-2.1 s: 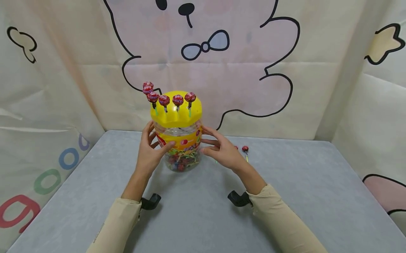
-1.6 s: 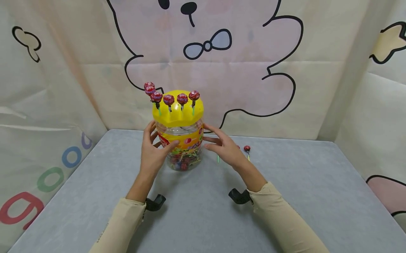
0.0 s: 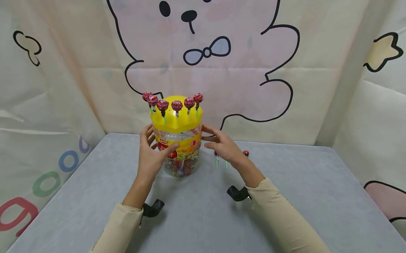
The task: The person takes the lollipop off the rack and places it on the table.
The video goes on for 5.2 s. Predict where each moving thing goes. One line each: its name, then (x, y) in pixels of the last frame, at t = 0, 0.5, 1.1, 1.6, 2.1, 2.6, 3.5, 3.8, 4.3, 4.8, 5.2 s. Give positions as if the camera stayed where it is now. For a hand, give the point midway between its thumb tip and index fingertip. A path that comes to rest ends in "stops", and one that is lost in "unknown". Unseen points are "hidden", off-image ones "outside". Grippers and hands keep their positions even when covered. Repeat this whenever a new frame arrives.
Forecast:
red lollipop with green stick: (198, 101) (198, 101) (198, 101) (196, 99) (202, 100) (228, 117) (251, 140) (254, 145) (256, 152) (256, 156) (256, 157)
right hand: (205, 134) (204, 132) (200, 100) (198, 99) (204, 100) (228, 118) (251, 141) (255, 146) (259, 152) (259, 157) (259, 157)

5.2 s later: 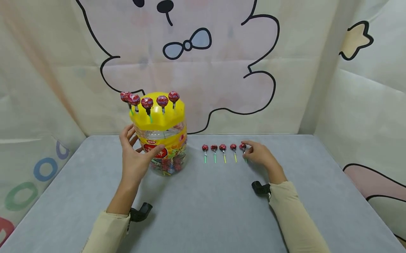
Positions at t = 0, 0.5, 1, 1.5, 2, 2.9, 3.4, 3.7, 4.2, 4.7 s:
red lollipop with yellow stick: (174, 100) (174, 100) (174, 100) (174, 100) (174, 100) (174, 100) (176, 94) (178, 93) (206, 111) (206, 160)
right hand: (247, 149) (246, 149) (246, 144) (208, 135) (187, 134) (191, 101) (179, 97) (182, 91) (205, 111) (206, 159)

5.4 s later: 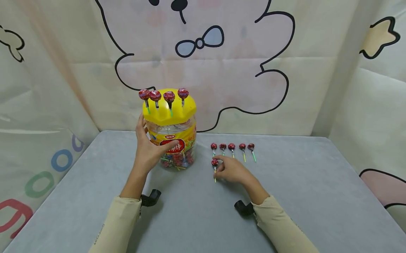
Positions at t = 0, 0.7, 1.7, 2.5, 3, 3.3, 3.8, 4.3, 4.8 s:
red lollipop with yellow stick: (183, 97) (183, 97) (183, 97) (183, 97) (184, 93) (183, 93) (198, 93) (223, 153) (227, 166)
right hand: (216, 169) (217, 170) (219, 167) (192, 128) (191, 98) (189, 95) (203, 94) (227, 151) (230, 165)

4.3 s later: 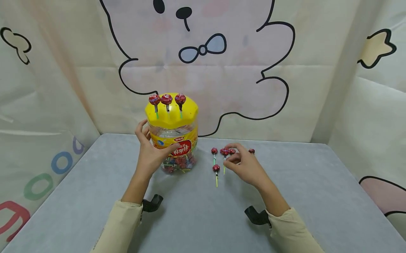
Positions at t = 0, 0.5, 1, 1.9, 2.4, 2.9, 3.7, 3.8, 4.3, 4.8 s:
red lollipop with yellow stick: (225, 157) (228, 170) (226, 173) stops
right hand: (228, 155) (230, 169) (228, 171) (199, 137) (198, 136) stops

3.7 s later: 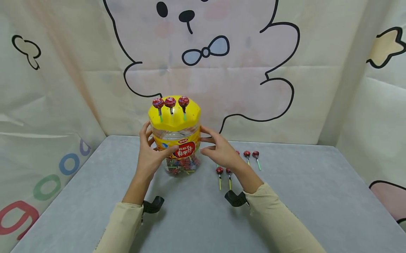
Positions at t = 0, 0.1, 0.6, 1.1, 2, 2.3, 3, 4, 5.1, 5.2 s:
dark red lollipop with green stick: (184, 106) (184, 106) (184, 106) (184, 106) (184, 106) (184, 106) (184, 106) (194, 95) (223, 127) (224, 129)
right hand: (202, 138) (202, 138) (201, 136) (201, 136) (203, 134) (203, 135) (201, 108) (193, 95) (221, 125) (222, 128)

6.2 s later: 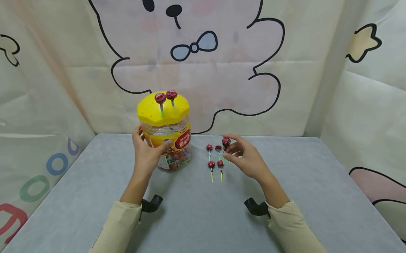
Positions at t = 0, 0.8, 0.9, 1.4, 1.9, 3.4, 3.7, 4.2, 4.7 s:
dark red lollipop with green stick: (226, 146) (229, 155) (230, 155) (233, 161) (232, 165) (232, 167) stops
right hand: (225, 146) (229, 156) (229, 157) (233, 161) (233, 164) (233, 166) (232, 166) (232, 161) (197, 138)

